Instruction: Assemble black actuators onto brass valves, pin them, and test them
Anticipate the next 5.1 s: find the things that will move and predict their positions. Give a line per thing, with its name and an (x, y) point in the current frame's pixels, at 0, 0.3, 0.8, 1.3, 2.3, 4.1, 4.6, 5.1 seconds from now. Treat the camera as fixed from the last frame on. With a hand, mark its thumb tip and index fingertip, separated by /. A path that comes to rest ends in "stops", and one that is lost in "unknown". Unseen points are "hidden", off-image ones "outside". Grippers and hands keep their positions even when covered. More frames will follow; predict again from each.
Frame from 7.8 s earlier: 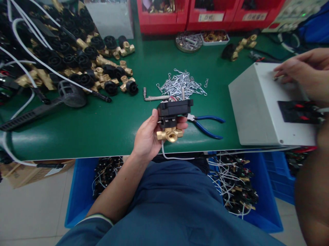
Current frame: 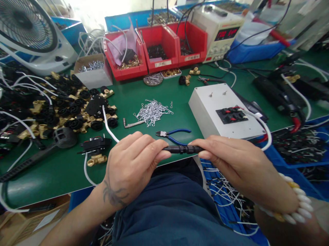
black actuator with brass valve attached: (96, 150) (96, 150) (96, 150) (96, 150) (88, 147) hidden hidden hidden
black actuator with white cable: (95, 105) (95, 105) (95, 105) (90, 99) (143, 139) stops
brass valve with black round collar: (95, 123) (95, 123) (95, 123) (95, 123) (95, 123) (95, 123) (87, 120) (107, 159)
white test cable with black connector: (195, 149) (191, 149) (186, 150) (210, 155) stops
left hand: (171, 151)/(166, 146) (166, 150)/(161, 152) (166, 150)/(161, 153) (106, 99)/(87, 88) (112, 146)/(111, 140) (120, 186)/(120, 184) (105, 121)/(95, 119) (134, 164)/(131, 146)
right hand: (200, 150)/(190, 146) (195, 151)/(188, 143) (189, 150)/(184, 147) (229, 87)/(230, 78) (179, 139)/(175, 135) (147, 152)/(144, 152) (151, 152)/(148, 153) (153, 171)/(143, 145)

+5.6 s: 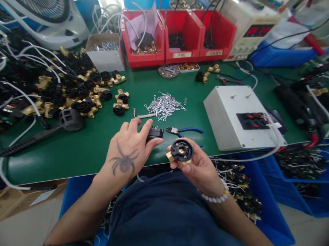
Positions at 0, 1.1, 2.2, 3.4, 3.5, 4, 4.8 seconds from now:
black actuator with white cable: (154, 134) (158, 143) (166, 154) (148, 136) (148, 136) (151, 130) (152, 133)
brass valve with black round collar: (180, 152) (178, 160) hidden (170, 166) (169, 167) (171, 168) (168, 170)
left hand: (159, 135)/(149, 121) (167, 161)/(147, 121) (180, 170)/(146, 124) (132, 131)/(143, 120) (131, 129)/(145, 121) (141, 126)/(150, 120) (141, 128)/(152, 122)
right hand: (181, 167)/(177, 141) (186, 165)/(173, 154) (185, 162)/(172, 155) (182, 177)/(166, 158) (178, 180)/(167, 158) (173, 182)/(170, 155) (171, 182)/(168, 157)

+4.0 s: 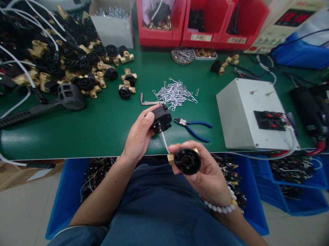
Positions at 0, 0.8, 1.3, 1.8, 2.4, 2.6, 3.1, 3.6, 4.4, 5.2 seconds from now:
black actuator with white cable: (160, 118) (162, 122) (158, 119) (160, 121) (162, 124) (168, 128) (181, 119) (184, 127) (165, 120) (166, 120)
brass valve with black round collar: (186, 160) (183, 161) (174, 152) (171, 149) (173, 151) (176, 154) (182, 141) (191, 152) (172, 135) (172, 136)
left hand: (152, 112)/(160, 107) (153, 113)/(163, 110) (144, 109)/(158, 107) (146, 116)/(158, 104) (149, 125)/(156, 100) (160, 130)/(165, 102) (188, 154)/(176, 108) (189, 159)/(178, 119) (175, 142)/(161, 114) (175, 142)/(161, 112)
right hand: (186, 174)/(186, 146) (184, 174)/(183, 148) (182, 162)/(173, 145) (177, 152)/(169, 143) (180, 154)/(169, 143) (184, 151)/(170, 145) (189, 140)/(179, 133) unknown

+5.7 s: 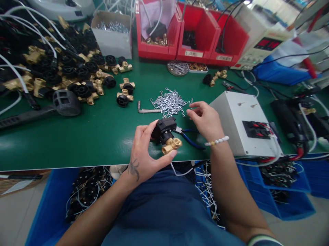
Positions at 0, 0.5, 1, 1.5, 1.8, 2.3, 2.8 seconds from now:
black actuator with white cable: (164, 128) (165, 129) (166, 131) (167, 131) (171, 132) stops
brass valve with black round collar: (170, 143) (171, 144) (171, 146) (172, 146) (178, 147) stops
small metal cotter pin: hidden (186, 117) (185, 121) (189, 111) (180, 130) (175, 136) (174, 135)
left hand: (173, 149)/(161, 120) (173, 150)/(161, 120) (174, 151)/(163, 120) (176, 151)/(163, 121) (180, 151)/(169, 122) stops
right hand: (188, 111)/(188, 108) (191, 121)/(186, 121) (190, 123)/(185, 120) (186, 115)/(185, 115) (186, 128)/(179, 126) (180, 134)/(173, 134) (188, 137)/(191, 115)

